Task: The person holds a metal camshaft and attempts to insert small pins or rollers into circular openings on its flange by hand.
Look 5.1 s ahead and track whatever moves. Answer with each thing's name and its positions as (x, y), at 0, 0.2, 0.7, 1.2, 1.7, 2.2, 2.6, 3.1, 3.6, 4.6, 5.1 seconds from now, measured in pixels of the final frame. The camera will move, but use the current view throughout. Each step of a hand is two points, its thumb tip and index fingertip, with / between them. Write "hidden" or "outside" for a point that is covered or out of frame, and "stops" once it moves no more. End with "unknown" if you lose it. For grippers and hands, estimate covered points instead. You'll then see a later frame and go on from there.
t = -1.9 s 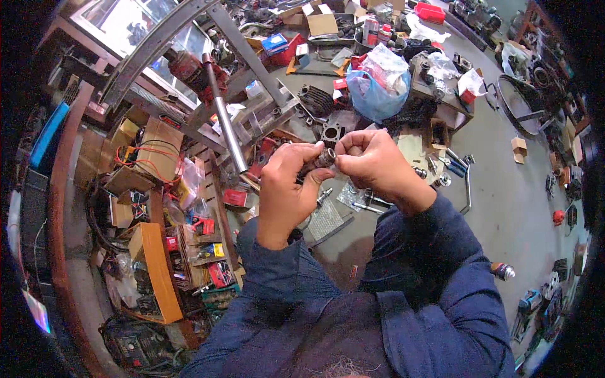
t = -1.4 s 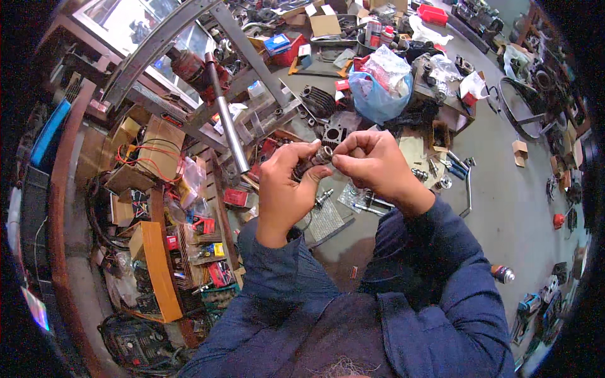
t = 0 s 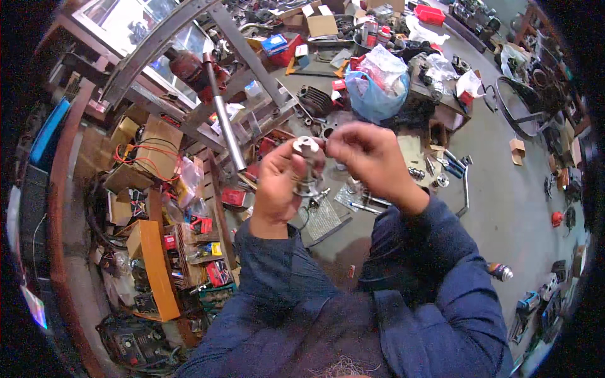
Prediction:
metal camshaft with round flange: (307, 166) (289, 153) (337, 164) (302, 151) (291, 162) (293, 170) (301, 164) (313, 162) (314, 157) (308, 179) (313, 179)
left hand: (304, 162)/(321, 141) (314, 164)/(302, 137) (349, 162)/(338, 148) (326, 148)/(311, 135) (321, 159)/(298, 143) (324, 168)/(305, 155) (328, 181)/(297, 152) (318, 184)/(320, 148) (321, 162)/(317, 138) (311, 194)/(313, 161) (317, 178)/(317, 156)
right hand: (344, 144)/(336, 134) (382, 101)/(336, 108) (383, 107)/(323, 114) (345, 135)/(334, 126) (332, 163)/(333, 151) (333, 169)/(333, 158) (342, 164)/(343, 154) (341, 166)/(340, 156) (341, 161)/(341, 152) (337, 178)/(333, 167) (338, 170)/(337, 163)

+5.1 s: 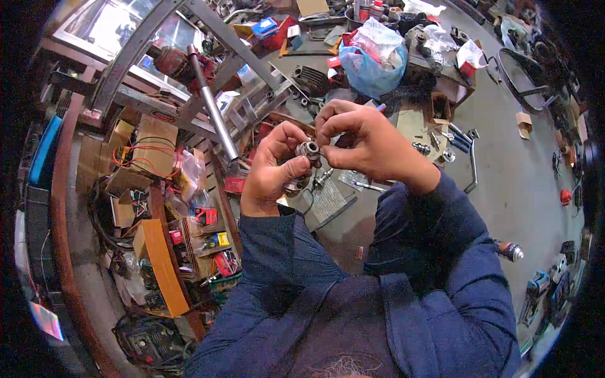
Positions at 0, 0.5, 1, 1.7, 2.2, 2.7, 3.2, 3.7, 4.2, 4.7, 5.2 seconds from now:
metal camshaft with round flange: (303, 163) (303, 163) (305, 163) (294, 158) (299, 161) (286, 140) (282, 145) (289, 146) (301, 164) (307, 171) (307, 169)
tiny metal pin: hidden hidden hidden hidden hidden (317, 132) (311, 139) (316, 143) (322, 148) hidden hidden
left hand: (307, 162)/(307, 139) (308, 159)/(306, 142) (312, 151)/(311, 142) (291, 145)/(295, 134) (302, 161)/(304, 133) (313, 138)/(285, 118) (308, 142)/(275, 124) (316, 146)/(285, 123) (291, 154)/(302, 133) (293, 155)/(310, 146) (301, 153)/(312, 150)
right hand: (330, 152)/(327, 145) (324, 152)/(326, 150) (330, 151)/(328, 147) (319, 149)/(315, 137) (319, 145)/(320, 139) (322, 137)/(322, 124) (317, 145)/(316, 133) (325, 146)/(326, 135) (330, 142)/(332, 140) (329, 155)/(333, 149) (332, 156)/(332, 151)

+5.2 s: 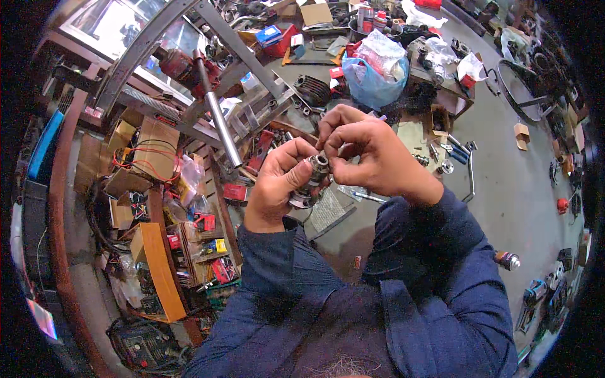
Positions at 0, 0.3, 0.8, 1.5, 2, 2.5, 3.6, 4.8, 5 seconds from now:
metal camshaft with round flange: (312, 179) (307, 176) (299, 173) (305, 178) (297, 153) (291, 153) (312, 158) stops
left hand: (307, 162)/(317, 160) (299, 154)/(311, 155) (284, 147)/(305, 148) (295, 160)/(309, 156) (321, 162)/(300, 134) (314, 151)/(281, 131) (288, 140)/(317, 131) (291, 137)/(302, 124) (295, 140)/(305, 122)
right hand: (336, 166)/(337, 161) (332, 163)/(331, 155) (326, 162)/(316, 150) (323, 167)/(327, 158) (329, 149)/(330, 145) (324, 156)/(324, 144) (345, 118)/(337, 123) (337, 121)/(330, 129) (333, 133)/(328, 138)

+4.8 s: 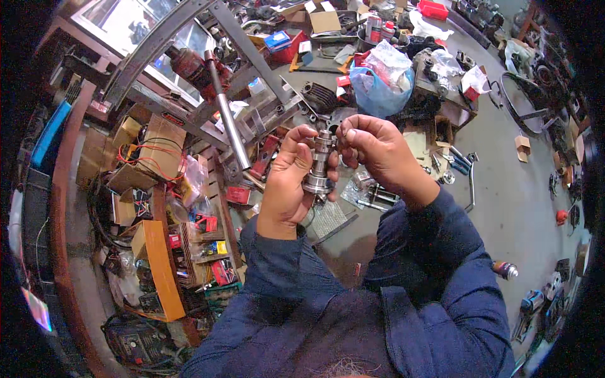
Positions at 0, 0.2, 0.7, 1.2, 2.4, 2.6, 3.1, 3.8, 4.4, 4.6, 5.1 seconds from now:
metal camshaft with round flange: (320, 164) (324, 166) (303, 155) (303, 163) (310, 184) (318, 163) (313, 180) stops
left hand: (302, 142)/(313, 130) (307, 145)/(317, 128) (333, 160)/(316, 136) (325, 158)/(301, 135) (338, 191)/(309, 164) (306, 153)/(318, 144) (301, 169)/(326, 152) (308, 183)/(322, 163) (313, 176)/(321, 162) (314, 175)/(321, 162) (304, 167)/(324, 159)
right hand: (348, 129)/(340, 136) (344, 140)/(338, 145) (340, 152)/(335, 155) (337, 162)/(338, 151) (345, 183)/(346, 171) (344, 161)/(346, 155) (349, 153)/(351, 150) (340, 179)/(338, 169) (339, 174)/(341, 168) (340, 172)/(343, 166) (341, 159)/(336, 165)

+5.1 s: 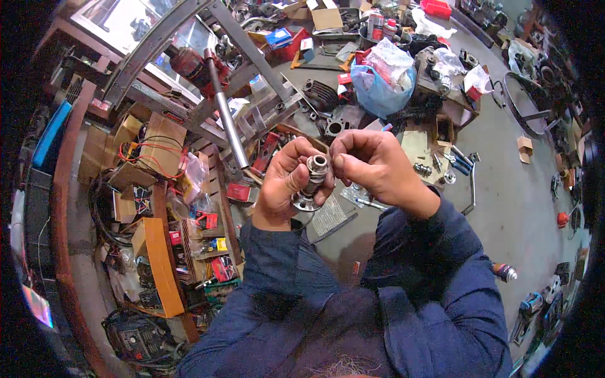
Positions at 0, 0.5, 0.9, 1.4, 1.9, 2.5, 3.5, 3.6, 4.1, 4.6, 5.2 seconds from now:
metal camshaft with round flange: (313, 180) (307, 177) (306, 178) (305, 172) (300, 166) (297, 171) (307, 167) (309, 167) (319, 171) stops
left hand: (299, 168)/(320, 160) (290, 162)/(311, 156) (291, 162)/(312, 155) (294, 152)/(308, 150) (320, 189)/(303, 150) (322, 184)/(302, 154) (329, 175)/(318, 150) (331, 175)/(320, 150) (337, 181)/(319, 154) (324, 192)/(315, 157) (330, 199)/(323, 161)
right hand: (337, 160)/(333, 166) (328, 161)/(322, 160) (331, 168)/(328, 160) (328, 160)/(324, 155) (339, 158)/(340, 156) (331, 190)/(332, 176) (340, 186)/(337, 172) (342, 184)/(339, 172) (349, 168)/(349, 160) (349, 165)/(348, 162) (347, 176)/(349, 165)

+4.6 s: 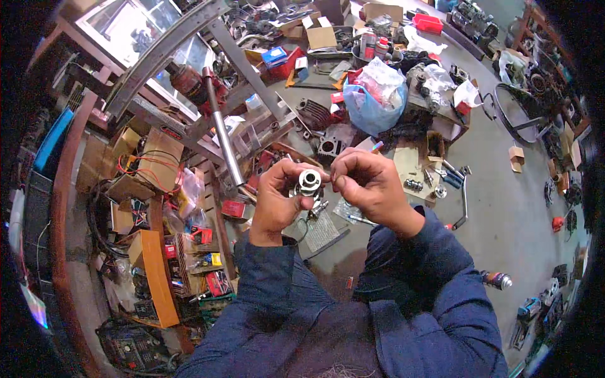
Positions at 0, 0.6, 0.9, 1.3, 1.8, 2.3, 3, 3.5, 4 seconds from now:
left hand: (315, 208)/(308, 175) (321, 215)/(315, 179) (326, 205)/(316, 174) (330, 200)/(316, 174) (328, 195)/(315, 172) (325, 191)/(313, 170) (318, 178)/(302, 166) (315, 173)/(317, 173) (294, 164)/(313, 166)
right hand: (339, 183)/(339, 180) (337, 193)/(339, 182) (339, 186)/(339, 181) (336, 183)/(336, 182) (332, 179)/(333, 182) (332, 178)/(333, 176) (327, 183)/(324, 166) (331, 173)/(329, 164) (320, 167)/(315, 162)

